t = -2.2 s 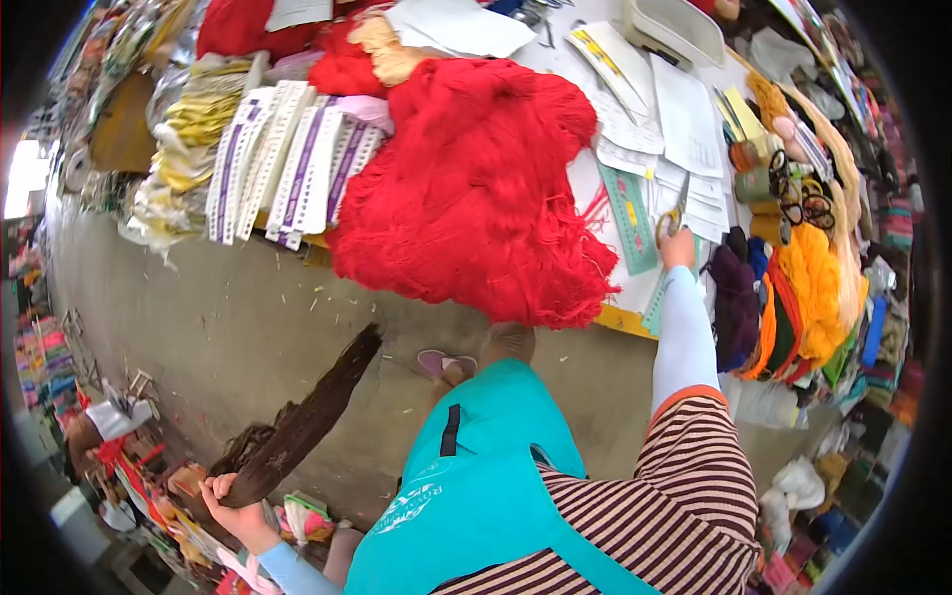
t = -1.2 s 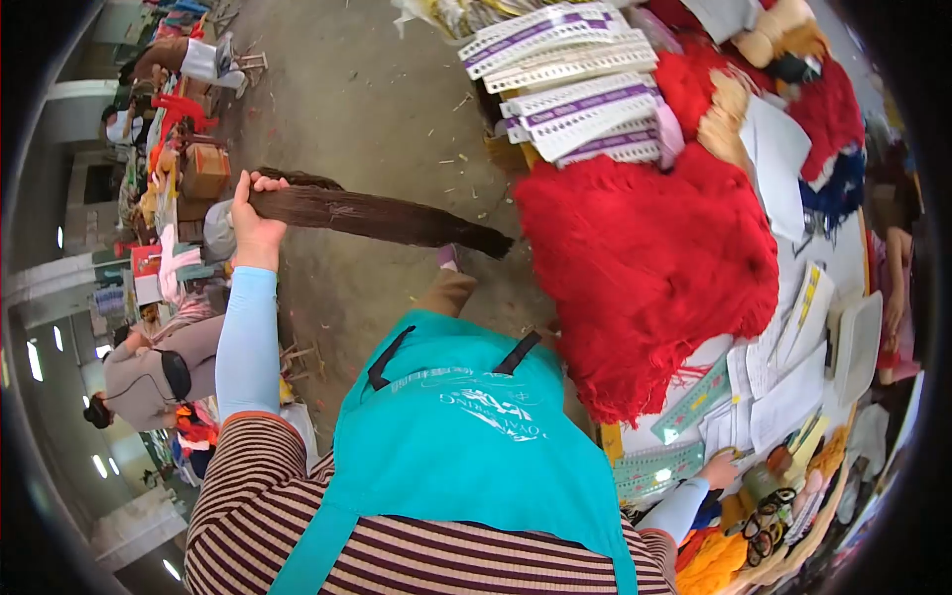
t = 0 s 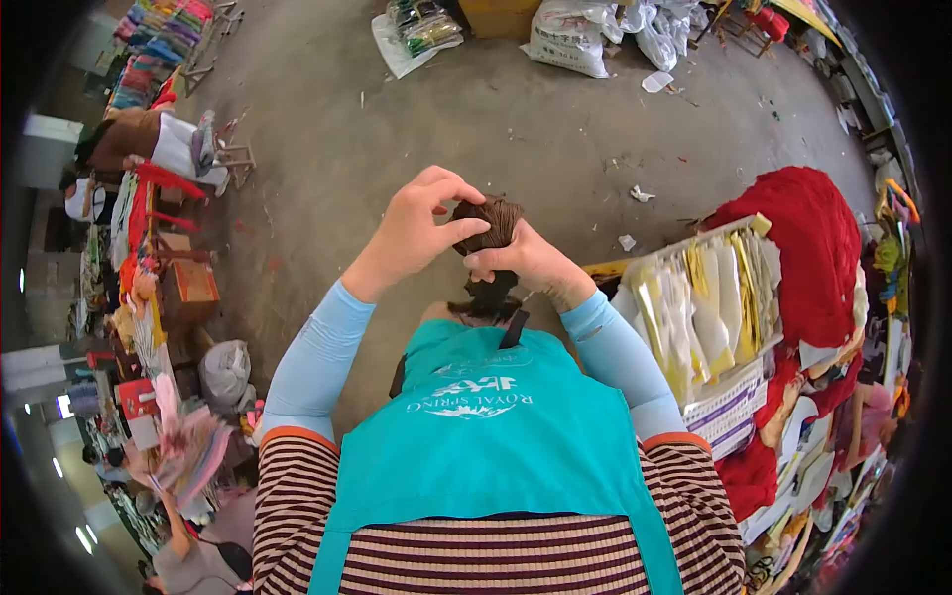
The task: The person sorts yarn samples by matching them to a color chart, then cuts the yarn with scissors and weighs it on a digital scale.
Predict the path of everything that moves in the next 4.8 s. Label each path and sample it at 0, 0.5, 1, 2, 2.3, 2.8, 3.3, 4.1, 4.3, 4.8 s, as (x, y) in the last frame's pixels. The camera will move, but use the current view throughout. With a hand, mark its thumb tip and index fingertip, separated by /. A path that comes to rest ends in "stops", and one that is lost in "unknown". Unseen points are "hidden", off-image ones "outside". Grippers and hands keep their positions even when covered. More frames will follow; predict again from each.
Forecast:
brown yarn bundle: (488, 231) (615, 16) (743, 3) (837, 39) (836, 38) hidden hidden hidden hidden hidden
left hand: (477, 210)/(470, 197) outside (684, 29)/(698, 33) (801, 35)/(802, 37) (785, 9)/(790, 16) (817, 42)/(818, 42) (823, 30)/(824, 34) (812, 6)/(812, 7) (799, 2)/(799, 4) outside
right hand: (475, 263)/(458, 236) (642, 17)/(624, 12) outside unknown

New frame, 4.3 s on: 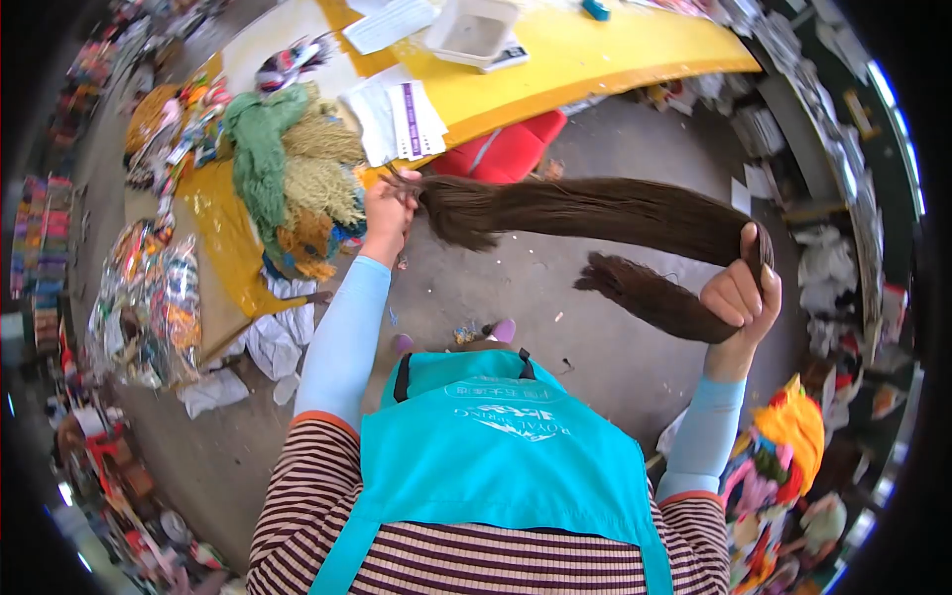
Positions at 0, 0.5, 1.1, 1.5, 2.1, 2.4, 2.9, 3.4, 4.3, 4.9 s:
brown yarn bundle: (632, 211) (503, 201) (342, 304) (297, 462) (261, 579) (259, 593) (203, 577) (180, 566) outside outside
left hand: (419, 192)/(428, 193) (300, 262)/(314, 269) (318, 329)/(358, 328) (271, 473)/(292, 429) (260, 578)/(260, 569) outside outside (176, 561)/(177, 561) outside outside
right hand: (766, 270)/(745, 221) (654, 189)/(603, 147) (324, 324)/(308, 327) (313, 472)/(319, 469) (274, 507)/(259, 501) (294, 544)/(287, 551) (184, 538)/(192, 542) (173, 556)/(171, 557) (199, 592)/(202, 594) outside

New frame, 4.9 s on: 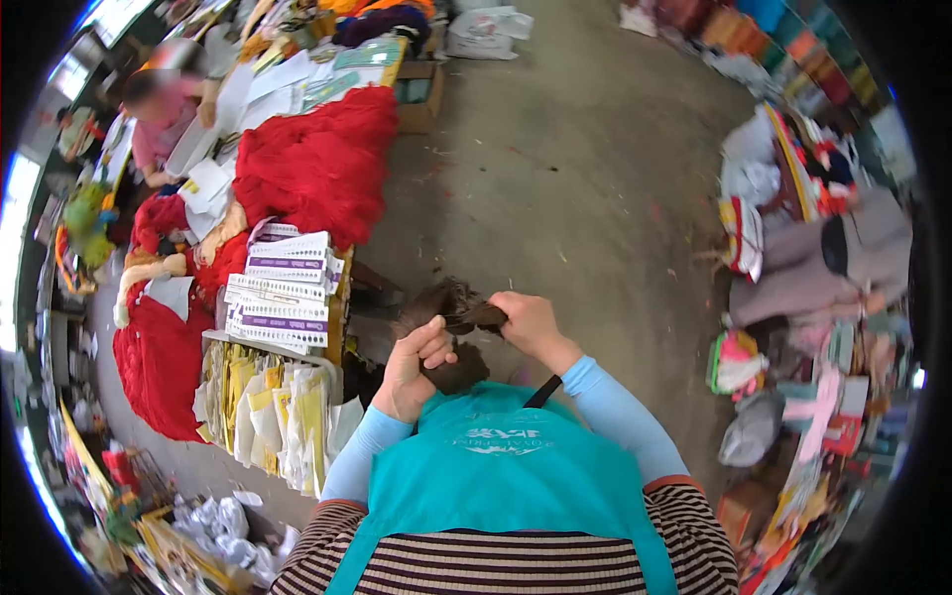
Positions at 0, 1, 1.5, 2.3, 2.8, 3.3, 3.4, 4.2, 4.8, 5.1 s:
brown yarn bundle: (446, 315) (319, 130) (305, 146) (319, 186) (372, 299) (409, 493) (408, 507) outside (204, 587) (171, 570)
yellow-handled scissors: hidden (312, 48) (315, 59) (337, 123) (350, 240) (365, 394) (357, 418) (280, 543) (200, 522) (164, 509)
left hand: (437, 320)/(432, 334) (314, 135)/(317, 134) (298, 157)/(299, 150) (316, 201)/(314, 195) (372, 331)/(369, 323) (405, 536)/(411, 534) (407, 551)/(405, 548) outside outside (174, 582)/(174, 581)
right hand: (499, 316)/(492, 306) (328, 49)/(330, 51) (319, 65)/(325, 55) (343, 102)/(381, 128) (347, 216)/(389, 238) (364, 378)/(398, 376) (357, 405)/(391, 401) (289, 547)/(301, 545) (203, 527)/(206, 517) (163, 510)/(168, 508)

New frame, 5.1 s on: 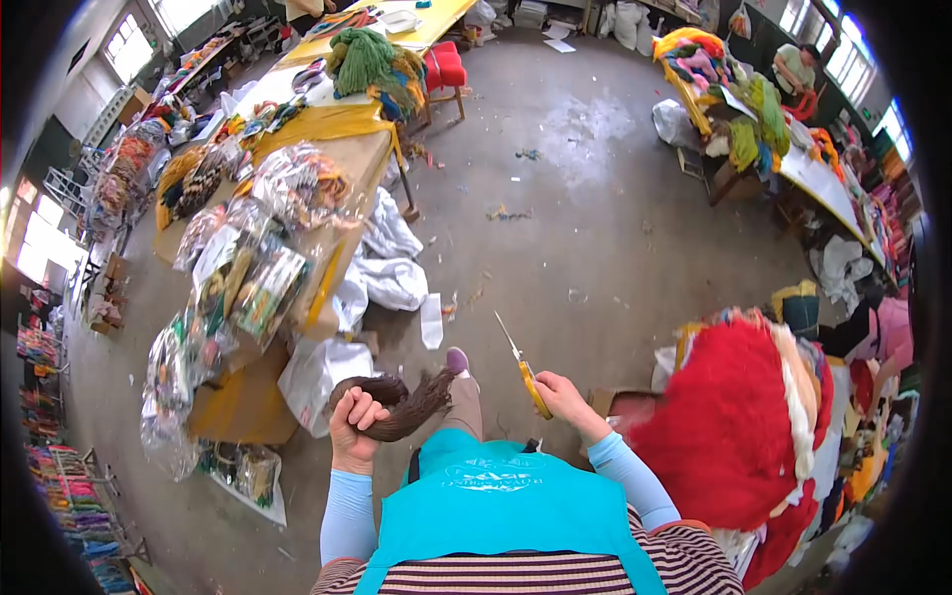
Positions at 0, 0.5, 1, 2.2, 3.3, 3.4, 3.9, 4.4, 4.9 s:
brown yarn bundle: (393, 408) (412, 138) (442, 44) (439, 25) (461, 57) (462, 57) (459, 45) outside outside
yellow-handled scissors: (524, 367) (553, 172) (525, 38) (426, 14) stops
red cushioned stool: (442, 67) (442, 67) (442, 67) (442, 67) (460, 76) (470, 75) (503, 73) (484, 86) (484, 86)
left hand: (345, 391)/(352, 396) (383, 123)/(397, 115) (425, 43)/(430, 42) (426, 23)/(431, 22) (448, 52)/(453, 51) (449, 54)/(454, 53) (457, 43)/(464, 42) outside outside
right hand: (532, 383)/(532, 390) (554, 178)/(565, 186) (529, 42)/(537, 45) (431, 14)/(434, 13) (468, 57)/(468, 62) (480, 57)/(480, 62) (506, 55)/(512, 57) (461, 6)/(454, 8) outside

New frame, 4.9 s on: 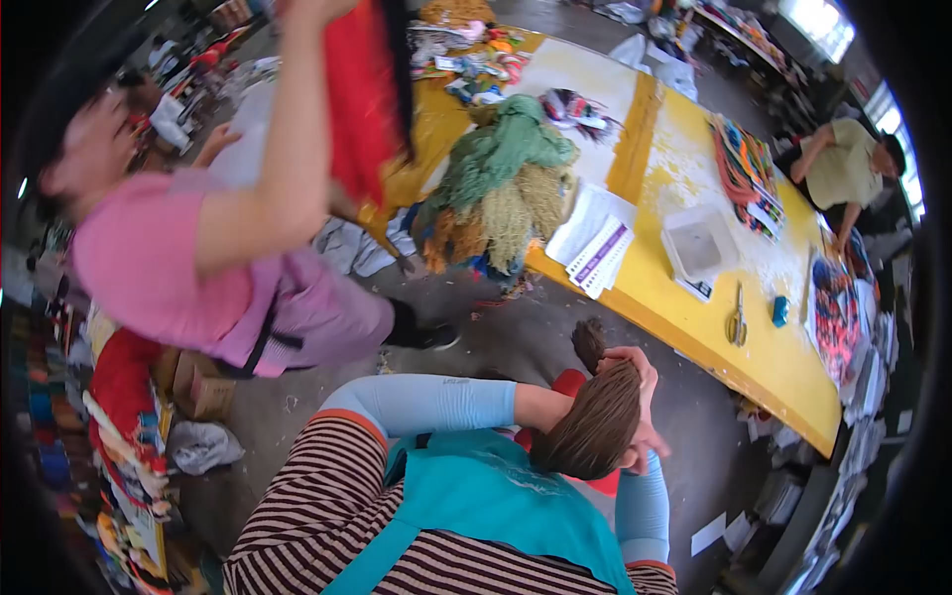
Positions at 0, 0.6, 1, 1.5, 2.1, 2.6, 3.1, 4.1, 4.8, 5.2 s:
brown yarn bundle: (595, 419) (426, 363) (426, 458) (366, 526) (320, 541) (361, 514) (364, 481) (402, 376) (359, 193) (411, 159)
left hand: (608, 481)/(650, 463) (428, 389)/(433, 361) (405, 485)/(415, 462) (365, 554)/(367, 527) (339, 561)/(341, 551) (339, 561)/(339, 554) (331, 506)/(318, 489) (379, 371)/(371, 341) (334, 154)/(327, 142) (410, 105)/(398, 100)
right hand: (600, 372)/(607, 358) (465, 429)/(451, 418) (416, 478)/(406, 468) (350, 524)/(332, 516) (324, 562)/(291, 542) (352, 479)/(360, 484) (369, 527)/(351, 487) (431, 407)/(436, 366) (566, 395)/(574, 391) (585, 393)/(590, 397)

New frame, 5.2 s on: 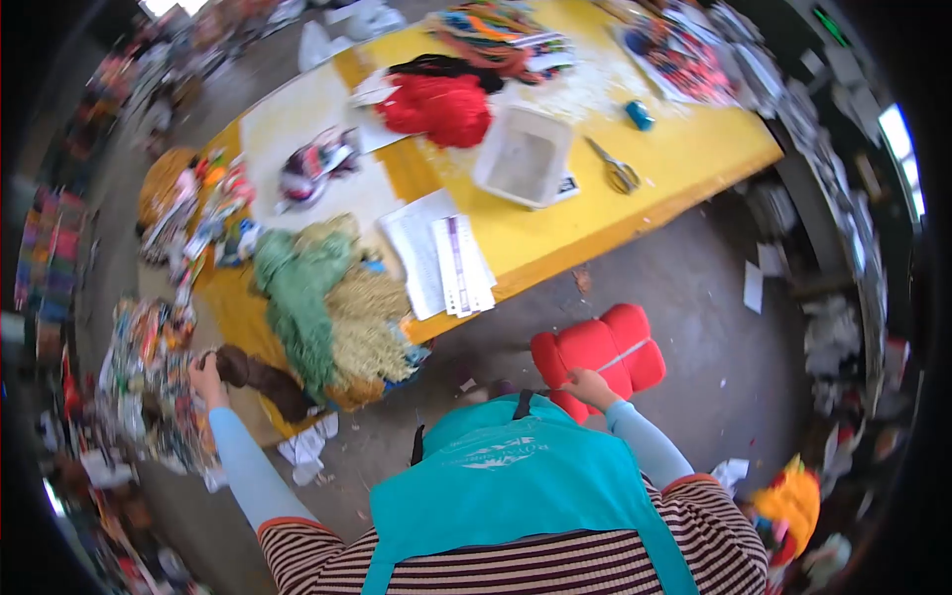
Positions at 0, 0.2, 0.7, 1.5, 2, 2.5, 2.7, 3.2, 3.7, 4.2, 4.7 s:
brown yarn bundle: (260, 381) (276, 368) (276, 368) hidden hidden hidden hidden hidden hidden hidden hidden
left hand: (210, 352)/(200, 352) (231, 317)/(221, 316) (421, 387)/(423, 375) (509, 318)/(500, 336) (613, 220)/(606, 227) (706, 193)/(705, 200) (729, 178)/(727, 183) (743, 113)/(743, 121) (735, 106)/(737, 112) stops
right hand: (563, 385)/(569, 378) (546, 385)/(551, 381) (522, 371)/(525, 373) (608, 279)/(611, 280) (706, 266)/(703, 271) (798, 241)/(792, 240) (823, 204)/(817, 198) (823, 107)/(815, 102) (735, 26)/(730, 30) (715, 30)/(713, 32) (712, 24)/(711, 25)

